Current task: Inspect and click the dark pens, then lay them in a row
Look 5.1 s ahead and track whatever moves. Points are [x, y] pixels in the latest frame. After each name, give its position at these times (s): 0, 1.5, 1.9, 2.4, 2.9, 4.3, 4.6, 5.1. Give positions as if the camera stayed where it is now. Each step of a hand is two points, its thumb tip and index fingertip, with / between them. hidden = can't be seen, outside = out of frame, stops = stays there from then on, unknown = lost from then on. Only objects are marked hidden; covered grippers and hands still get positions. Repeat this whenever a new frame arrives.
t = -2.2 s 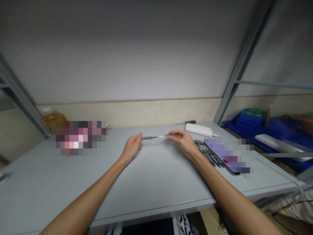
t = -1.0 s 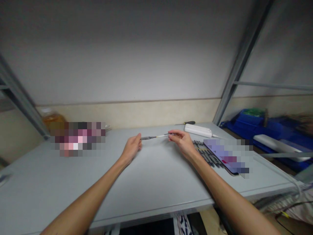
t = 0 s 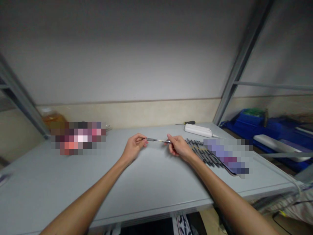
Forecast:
dark click pen: [158, 140] [157, 139] [159, 140] [160, 141] [159, 140] [171, 139] [173, 137] [173, 137]
left hand: [148, 140]/[146, 139] [146, 138]/[143, 139] [145, 141]/[146, 141] [150, 143]/[149, 149] [150, 142]/[149, 149] [156, 145]/[156, 146] [155, 146]/[155, 148] [156, 146]/[155, 149]
right hand: [166, 134]/[164, 144] [165, 139]/[164, 140] [166, 138]/[169, 144] [165, 137]/[167, 141] [165, 136]/[168, 143] [173, 117]/[175, 128] [174, 114]/[177, 125] [174, 114]/[177, 126]

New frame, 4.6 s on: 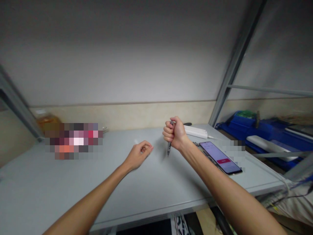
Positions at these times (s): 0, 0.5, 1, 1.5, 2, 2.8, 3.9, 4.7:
dark click pen: [170, 138] [170, 139] [171, 139] [172, 147] hidden hidden hidden hidden
bunch of dark pens: [200, 155] [200, 155] [200, 155] [200, 155] [190, 152] [189, 151] [182, 151] [179, 148]
right hand: [171, 116]/[174, 127] [171, 116]/[174, 128] [171, 118]/[174, 128] [167, 138]/[164, 139] [179, 147]/[183, 141] [176, 147]/[184, 140] [178, 151]/[176, 134] [175, 149]/[174, 139]

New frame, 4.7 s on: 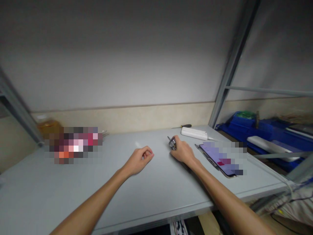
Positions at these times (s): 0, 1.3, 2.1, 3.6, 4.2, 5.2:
bunch of dark pens: [179, 150] [148, 145] [149, 146] [147, 147] [148, 147] [141, 149]
left hand: [153, 155]/[153, 156] [157, 160]/[156, 142] [158, 162]/[158, 145] [155, 160]/[157, 149] [153, 159]/[157, 148] [150, 150]/[151, 145]
right hand: [175, 151]/[173, 141] [140, 145]/[149, 127] [140, 148]/[147, 134] [142, 147]/[145, 134] [140, 145]/[144, 142] [135, 149]/[138, 143]

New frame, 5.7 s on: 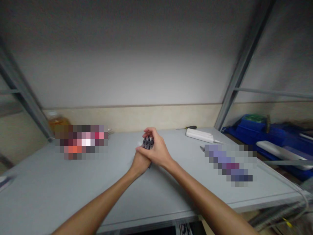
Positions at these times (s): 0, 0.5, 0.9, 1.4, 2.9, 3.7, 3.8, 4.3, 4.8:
bunch of dark pens: [148, 148] [148, 147] [152, 148] [150, 153] [121, 159] [119, 159] [118, 159] [116, 159] [115, 160]
dark click pen: hidden hidden hidden hidden hidden hidden hidden [129, 163] [136, 159]
left hand: [154, 150]/[157, 144] [157, 156]/[158, 149] [157, 154]/[157, 145] [148, 157]/[149, 151] [126, 163]/[126, 143] [118, 160]/[122, 145] [119, 160]/[122, 144] [121, 157]/[125, 145] [125, 157]/[125, 143]
right hand: [138, 149]/[144, 132] [145, 143]/[142, 143] [151, 139]/[150, 141] [150, 144]/[149, 147] [143, 160]/[140, 151] [139, 163]/[135, 152] [135, 166]/[131, 153] [137, 163]/[135, 161] [146, 155]/[143, 156]

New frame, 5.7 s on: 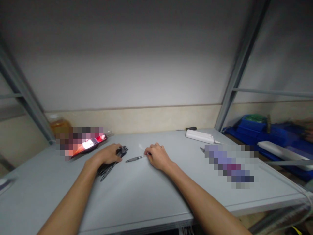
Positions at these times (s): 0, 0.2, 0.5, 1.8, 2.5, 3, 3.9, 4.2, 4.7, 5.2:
dark click pen: [139, 157] [139, 157] [140, 157] [159, 154] [161, 156] [161, 157] [161, 152] [163, 149] stops
left hand: [121, 159]/[122, 148] [120, 160]/[122, 149] [123, 158]/[121, 148] [156, 157]/[156, 156] [155, 155]/[155, 157] [151, 156]/[154, 160] [153, 151]/[152, 161] [152, 150]/[153, 150] [150, 147]/[148, 156] [152, 149]/[151, 145]
right hand: [149, 154]/[146, 155] [149, 154]/[146, 155] [150, 154]/[146, 154] [164, 154]/[163, 158] [167, 159]/[167, 168] [165, 160]/[169, 168] [167, 153]/[164, 154] [169, 151]/[166, 150] [169, 150]/[166, 147] [169, 151]/[167, 150]

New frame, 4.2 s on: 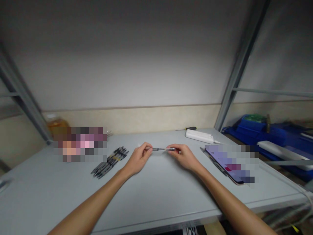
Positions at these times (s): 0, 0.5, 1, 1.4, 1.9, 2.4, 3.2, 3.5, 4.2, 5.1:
left hand: [152, 150]/[153, 151] [150, 147]/[148, 157] [151, 149]/[150, 145] [149, 146]/[145, 157] [147, 143]/[149, 155] [146, 143]/[144, 155] [148, 143]/[145, 154] [151, 149]/[149, 155] [150, 148]/[147, 148] [150, 147]/[147, 149]
right hand: [168, 151]/[166, 151] [169, 150]/[166, 148] [169, 151]/[167, 150] [168, 151]/[167, 150] [168, 150]/[167, 147] [170, 148]/[169, 145] [171, 144]/[169, 145] [168, 146]/[170, 154] [171, 142]/[169, 152] [168, 148]/[167, 149]

